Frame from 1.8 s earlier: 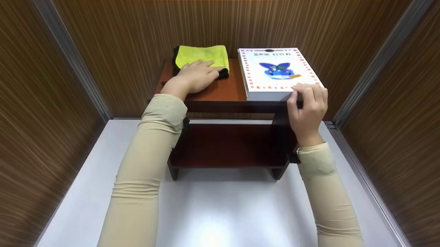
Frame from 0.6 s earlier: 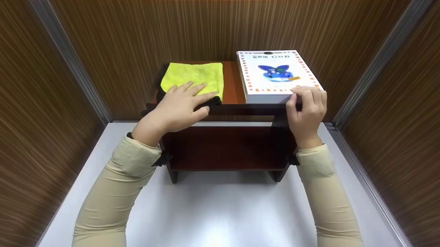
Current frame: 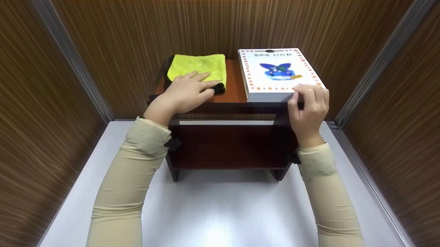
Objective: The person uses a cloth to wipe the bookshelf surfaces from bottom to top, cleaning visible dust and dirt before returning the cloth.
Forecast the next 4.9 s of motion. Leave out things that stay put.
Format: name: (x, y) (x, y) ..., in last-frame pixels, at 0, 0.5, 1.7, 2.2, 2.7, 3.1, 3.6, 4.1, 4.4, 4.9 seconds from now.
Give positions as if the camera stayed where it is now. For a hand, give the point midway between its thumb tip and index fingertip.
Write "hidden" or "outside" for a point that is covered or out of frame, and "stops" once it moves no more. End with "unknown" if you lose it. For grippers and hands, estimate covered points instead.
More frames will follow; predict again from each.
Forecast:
yellow-green cloth with black trim: (197, 70) (200, 61) (200, 73) (200, 75) (200, 76) (202, 65) (199, 63) (196, 61) (190, 66) (181, 75)
left hand: (220, 85) (225, 72) (226, 90) unknown

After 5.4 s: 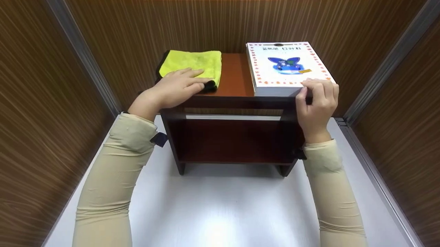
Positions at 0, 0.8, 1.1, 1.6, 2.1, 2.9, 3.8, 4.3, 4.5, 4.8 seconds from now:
yellow-green cloth with black trim: (190, 67) (192, 57) (193, 57) (190, 64) (181, 71) (181, 56) (182, 53) (181, 57) (181, 60) (181, 63)
left hand: (210, 81) (211, 63) (211, 63) (209, 76) (211, 93) (202, 64) (208, 63) (206, 71) (206, 75) unknown

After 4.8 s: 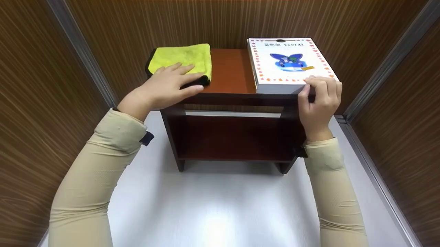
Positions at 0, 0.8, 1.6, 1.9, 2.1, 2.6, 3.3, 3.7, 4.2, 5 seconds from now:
yellow-green cloth with black trim: (182, 58) (183, 66) (185, 50) (184, 48) (182, 48) (180, 49) (175, 65) (171, 75) (179, 87) (163, 105)

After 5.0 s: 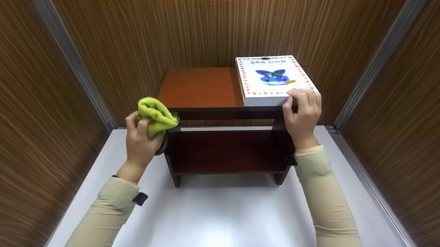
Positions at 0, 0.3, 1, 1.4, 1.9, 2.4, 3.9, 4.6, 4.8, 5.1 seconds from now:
yellow-green cloth with black trim: (158, 120) (163, 145) (172, 180) (177, 192) (174, 197) (168, 162) (169, 167) (176, 193) (176, 198) (176, 198)
left hand: (161, 123) (166, 146) (176, 177) (179, 186) (179, 192) (169, 159) (173, 161) (180, 186) (180, 189) (181, 185)
right hand: (293, 94) (294, 94) (294, 94) (294, 94) (293, 94) (293, 94) (293, 94) (293, 94) (293, 94) (267, 124)

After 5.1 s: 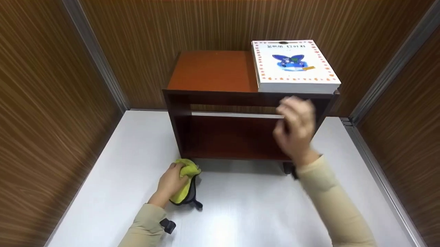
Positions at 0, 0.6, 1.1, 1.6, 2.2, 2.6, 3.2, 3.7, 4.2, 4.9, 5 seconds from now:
yellow-green cloth with black trim: (185, 180) (207, 158) (218, 155) (190, 139) (190, 98) (203, 99) (236, 101) (204, 98) (221, 102) (265, 106) (271, 107)
left hand: (190, 168) (208, 153) (208, 145) (174, 96) (168, 85) (177, 92) (180, 94) (182, 95) (189, 97) (193, 101) (194, 101)
right hand: (281, 111) (216, 155) (221, 150) (202, 135) (176, 104) (189, 103) (221, 102) (187, 99) (206, 104) (252, 105) (259, 105)

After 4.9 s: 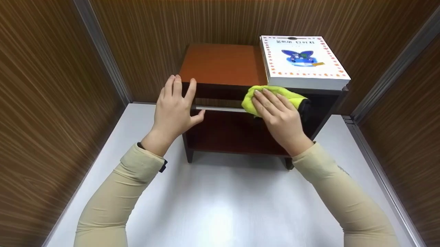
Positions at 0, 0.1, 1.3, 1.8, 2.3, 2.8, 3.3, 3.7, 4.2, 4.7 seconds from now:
yellow-green cloth with black trim: (274, 101) (280, 102) (340, 103) (325, 127) (348, 101) (326, 129) (312, 148) (306, 156) (300, 162) (299, 163)
right hand: (262, 100) (268, 100) (350, 101) (330, 123) (353, 103) (330, 125) (315, 145) (308, 154) (302, 162) (301, 164)

